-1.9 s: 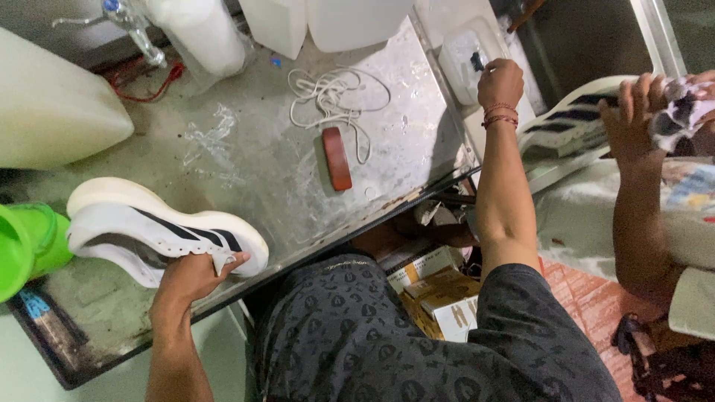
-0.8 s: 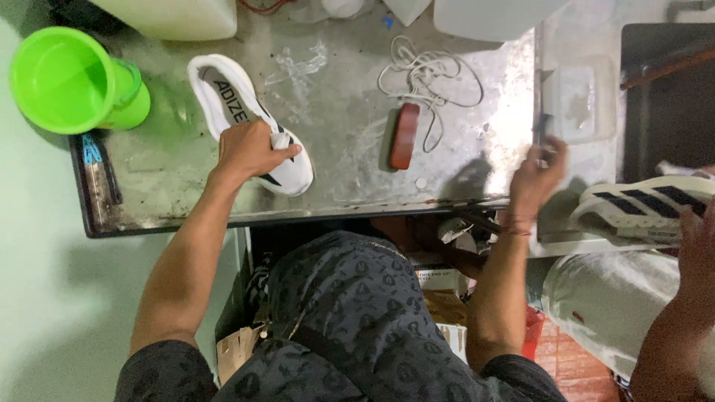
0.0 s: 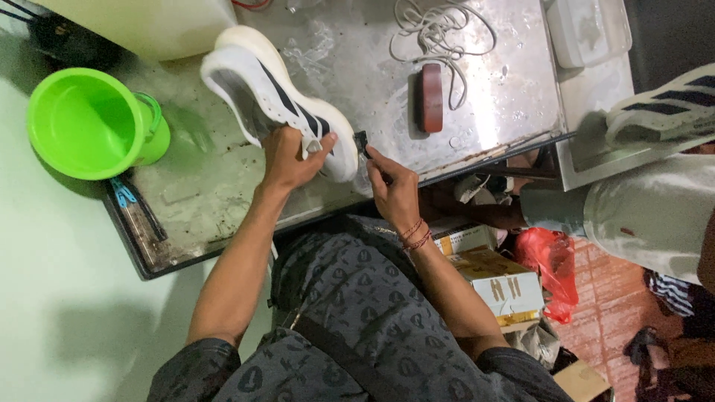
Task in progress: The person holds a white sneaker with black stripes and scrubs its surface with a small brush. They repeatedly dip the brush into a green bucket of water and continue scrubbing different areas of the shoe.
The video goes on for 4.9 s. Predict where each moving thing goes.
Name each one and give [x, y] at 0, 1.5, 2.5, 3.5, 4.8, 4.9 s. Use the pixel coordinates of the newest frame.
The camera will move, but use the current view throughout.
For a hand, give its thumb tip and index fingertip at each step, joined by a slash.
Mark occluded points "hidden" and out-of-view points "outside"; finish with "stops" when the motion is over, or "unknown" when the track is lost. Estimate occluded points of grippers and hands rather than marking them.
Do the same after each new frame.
white sneaker with black stripes: [281, 106] [292, 101] [262, 112] [259, 116] [253, 104] [255, 107]
small black scrubbing brush: [366, 151] [369, 155] [356, 169] [348, 167] stops
left hand: [324, 136]/[308, 156] [330, 126]/[309, 151] [300, 128]/[285, 151] [304, 140]/[289, 160] [298, 132]/[282, 157] [307, 134]/[286, 159]
right hand: [373, 162]/[369, 146] [374, 165]/[369, 147] [362, 184]/[356, 165] [354, 181]/[347, 163] stops

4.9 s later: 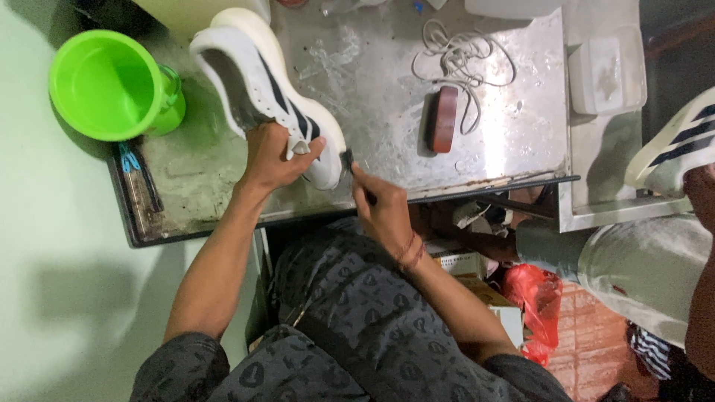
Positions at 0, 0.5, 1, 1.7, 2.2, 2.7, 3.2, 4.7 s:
small black scrubbing brush: [353, 168] [355, 173] [359, 166] [353, 181] [356, 155] [356, 171] [355, 170] [367, 165]
left hand: [317, 133]/[293, 153] [312, 133]/[284, 158] [320, 144]/[300, 165] [315, 132]/[288, 160] [317, 142]/[296, 166] [312, 136]/[298, 158] [312, 132]/[296, 155] [326, 133]/[310, 154]
right hand: [356, 185]/[351, 166] [359, 192]/[354, 173] [362, 184]/[358, 164] [356, 199]/[352, 178] [358, 175]/[356, 154] [359, 189]/[353, 169] [358, 189]/[354, 166] [369, 180]/[365, 161]

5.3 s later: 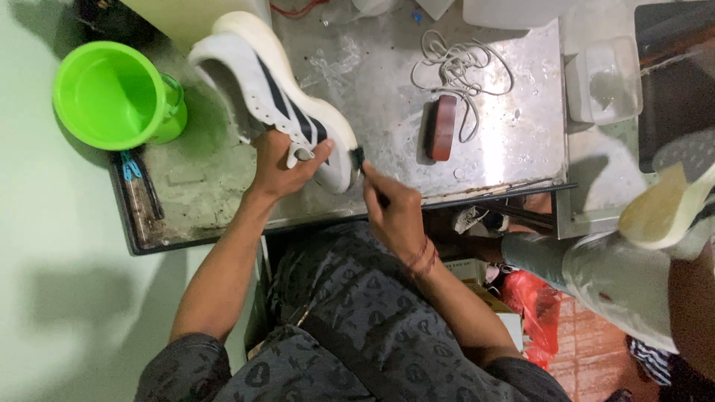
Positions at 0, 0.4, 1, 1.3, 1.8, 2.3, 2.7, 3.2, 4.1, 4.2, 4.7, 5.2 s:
white sneaker with black stripes: [277, 100] [266, 95] [275, 96] [279, 89] [294, 87] [307, 74] [326, 62] [333, 55] [286, 69] [286, 64] [299, 75] [307, 65]
small black scrubbing brush: [363, 166] [362, 164] [368, 161] [363, 163] [380, 158] [391, 174] [410, 160] [407, 169] [384, 169] [383, 170] [393, 146] [394, 170]
left hand: [325, 135]/[312, 155] [317, 131]/[302, 149] [322, 133]/[309, 154] [324, 129]/[311, 148] [336, 131]/[322, 151] [347, 122]/[330, 145] [365, 117]/[344, 130] [380, 115]/[357, 130] [332, 139]/[319, 124] [328, 138]/[316, 126] [354, 135]/[318, 147] [343, 129]/[327, 125]
right hand: [367, 184]/[364, 164] [367, 182]/[364, 161] [373, 178]/[370, 158] [368, 183]/[364, 162] [386, 177]/[384, 156] [393, 192]/[390, 172] [411, 179]/[410, 159] [408, 190]/[407, 167] [392, 192]/[389, 170] [390, 190]/[386, 166] [397, 172]/[395, 145] [396, 190]/[394, 170]

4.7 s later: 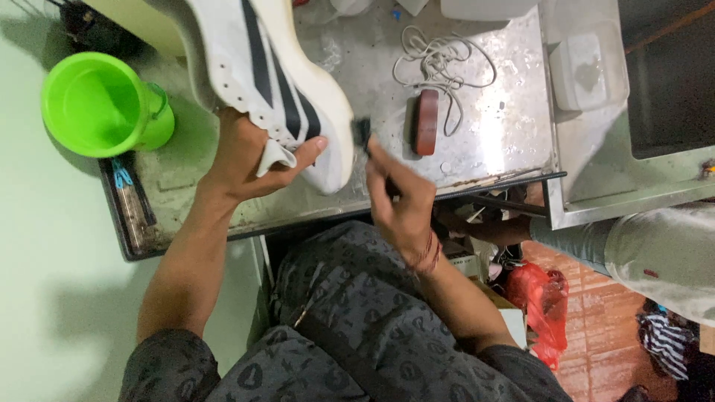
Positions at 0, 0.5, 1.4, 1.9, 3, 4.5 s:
white sneaker with black stripes: [270, 76] [277, 66] [270, 49] [253, 45] [240, 53] [232, 51]
small black scrubbing brush: [366, 142] [372, 166] [366, 144] [356, 150] [355, 165] [346, 140]
left hand: [328, 133]/[295, 146] [316, 127]/[301, 124] [317, 109]/[298, 121] [311, 104]/[296, 111] [307, 133]/[290, 119] [297, 103]/[281, 108]
right hand: [373, 167]/[368, 141] [375, 186]/[371, 165] [366, 164]/[363, 143] [361, 171]/[358, 150] [362, 191]/[357, 165] [354, 169]/[349, 142]

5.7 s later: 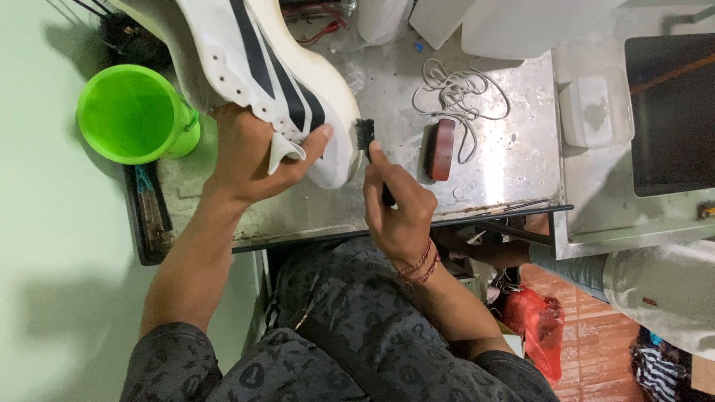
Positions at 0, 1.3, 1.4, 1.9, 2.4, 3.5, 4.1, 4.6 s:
white sneaker with black stripes: [266, 73] [305, 79] [312, 84] [324, 88] [336, 93] [329, 76] [326, 77] [328, 83]
small black scrubbing brush: [370, 145] [377, 171] [380, 167] [382, 183] [394, 169] [392, 188] [395, 192] [412, 162]
left hand: [320, 128]/[305, 124] [337, 127]/[308, 142] [341, 140]/[313, 146] [351, 142]/[317, 153] [362, 138]/[336, 152] [369, 132]/[347, 134] [365, 134]/[350, 132] [370, 148]/[355, 137]
right hand: [375, 172]/[370, 147] [378, 186]/[377, 171] [383, 181]/[383, 168] [387, 199]/[386, 184] [395, 189]/[394, 173] [394, 206]/[393, 190] [398, 211]/[398, 192] [414, 182]/[415, 164]

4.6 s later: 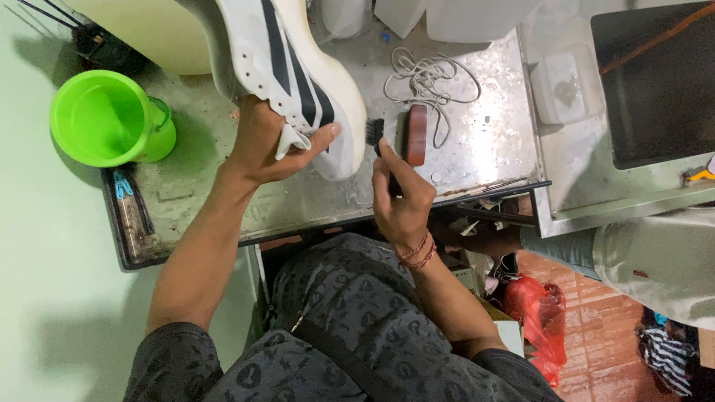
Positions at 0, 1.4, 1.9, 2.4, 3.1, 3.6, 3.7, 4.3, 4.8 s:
white sneaker with black stripes: [285, 69] [259, 59] [272, 73] [257, 66] [265, 72] [258, 70] [266, 75] [252, 72] [238, 62]
small black scrubbing brush: [378, 143] [363, 177] [364, 152] [353, 165] [346, 149] [341, 156] [343, 144] [349, 145] [359, 162]
left hand: [333, 131]/[318, 122] [303, 105]/[290, 87] [319, 132]/[307, 118] [307, 135]/[297, 123] [312, 161]/[289, 150] [308, 154]/[283, 150] [313, 160]/[287, 149] [300, 144]/[281, 141] [286, 154]/[271, 150]
right hand: [382, 163]/[380, 144] [371, 195]/[367, 173] [370, 176]/[369, 153] [362, 186]/[357, 165] [350, 170]/[347, 149] [345, 176]/[341, 163] [347, 167]/[343, 148] [354, 165]/[352, 145] [364, 174]/[361, 157]

